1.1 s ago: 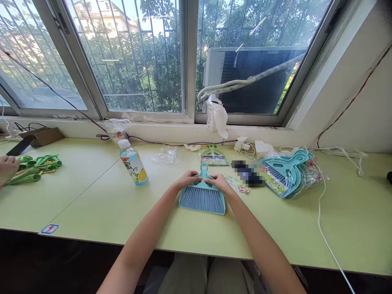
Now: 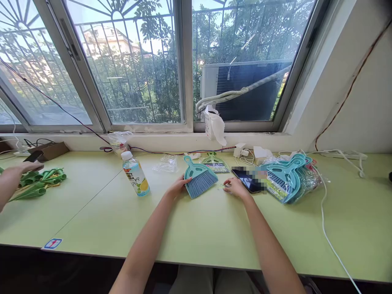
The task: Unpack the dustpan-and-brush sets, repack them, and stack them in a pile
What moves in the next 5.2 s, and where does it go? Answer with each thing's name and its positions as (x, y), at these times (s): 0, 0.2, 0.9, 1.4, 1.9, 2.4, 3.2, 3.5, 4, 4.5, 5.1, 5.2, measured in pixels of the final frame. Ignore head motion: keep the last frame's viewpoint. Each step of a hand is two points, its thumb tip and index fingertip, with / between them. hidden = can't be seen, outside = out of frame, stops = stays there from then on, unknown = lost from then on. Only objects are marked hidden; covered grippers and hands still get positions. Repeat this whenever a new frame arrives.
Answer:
teal dustpan-and-brush set: (199, 178) (198, 176) (194, 172) (193, 172) (204, 176) (200, 173) stops
colorful printed label card: (233, 189) (231, 188) (231, 201) (220, 202) (208, 187) (206, 181) stops
left hand: (193, 178)/(193, 174) (192, 179)/(191, 173) (190, 177)/(188, 170) (190, 178)/(186, 170) (202, 186)/(198, 175) (200, 182)/(195, 172) (200, 180)/(197, 171) (199, 181)/(196, 171) (199, 181)/(195, 171) (198, 184)/(197, 173) (196, 187)/(196, 175) (195, 188)/(195, 176)
right hand: (225, 190)/(224, 185) (225, 190)/(225, 185) (222, 191)/(221, 186) (217, 190)/(218, 186) (214, 177)/(218, 177) (214, 176)/(221, 172) (211, 178)/(211, 176) stops

